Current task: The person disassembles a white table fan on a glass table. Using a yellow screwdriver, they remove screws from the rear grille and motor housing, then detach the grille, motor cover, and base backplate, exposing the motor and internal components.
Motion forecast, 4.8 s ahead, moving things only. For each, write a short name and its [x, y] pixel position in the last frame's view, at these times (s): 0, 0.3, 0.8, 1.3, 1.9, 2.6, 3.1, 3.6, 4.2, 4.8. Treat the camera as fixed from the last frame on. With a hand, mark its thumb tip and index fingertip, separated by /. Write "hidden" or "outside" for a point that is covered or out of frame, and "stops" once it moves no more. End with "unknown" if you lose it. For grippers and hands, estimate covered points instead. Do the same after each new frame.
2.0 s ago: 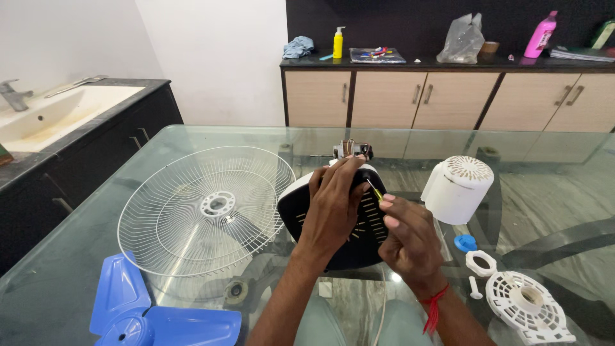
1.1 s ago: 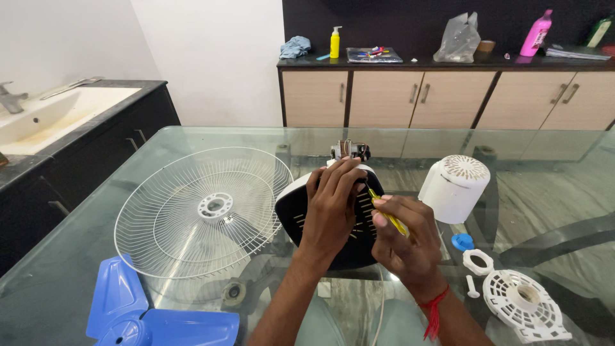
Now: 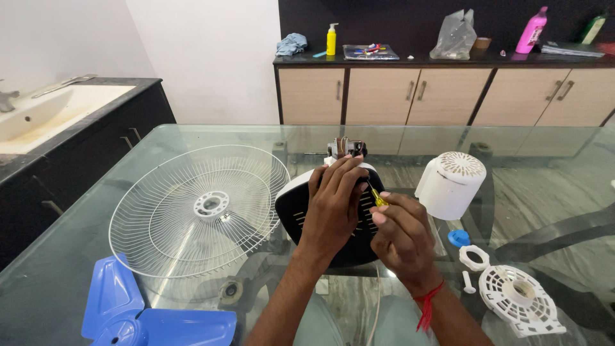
yellow screwdriver: [381, 201] [384, 210] [385, 209] [386, 214] [385, 215] [377, 220] [375, 212] [387, 219] [385, 206] [381, 212]
right hand: [378, 212]/[379, 213] [366, 213]/[374, 214] [371, 214]/[378, 215] [385, 215]/[378, 217] [388, 215]/[380, 217] [370, 222]/[361, 224] [365, 222]/[363, 224] [380, 220]/[371, 218] [386, 212]/[388, 212] [379, 219]/[375, 217]

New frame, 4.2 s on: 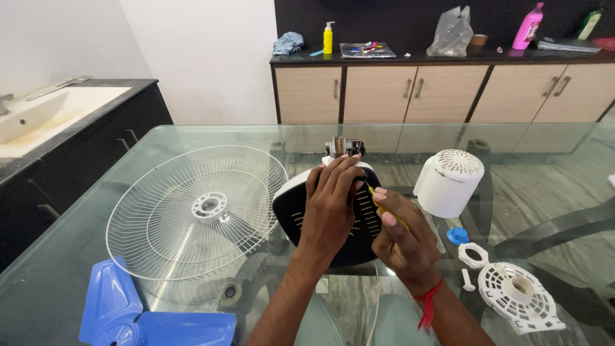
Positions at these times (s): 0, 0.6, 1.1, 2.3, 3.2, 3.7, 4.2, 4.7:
right hand: [382, 211]/[384, 211] [375, 218]/[371, 216] [380, 212]/[376, 214] [379, 214]/[381, 219] [376, 219]/[373, 221] [366, 221]/[368, 228] [379, 220]/[376, 222] [376, 214]/[370, 213]

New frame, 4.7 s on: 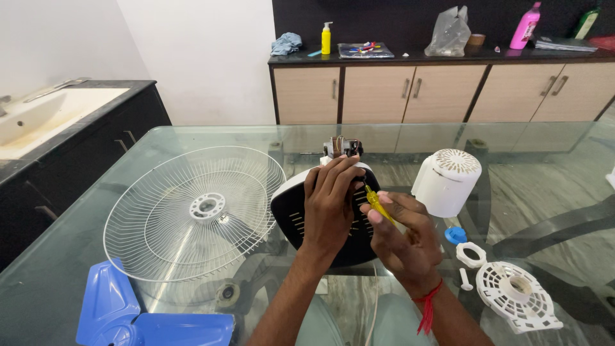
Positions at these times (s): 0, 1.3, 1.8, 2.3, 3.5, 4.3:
right hand: [375, 214]/[368, 212] [374, 217]/[378, 217] [368, 219]/[372, 224] [365, 222]/[368, 227] [371, 218]/[378, 221] [372, 223]/[368, 229]

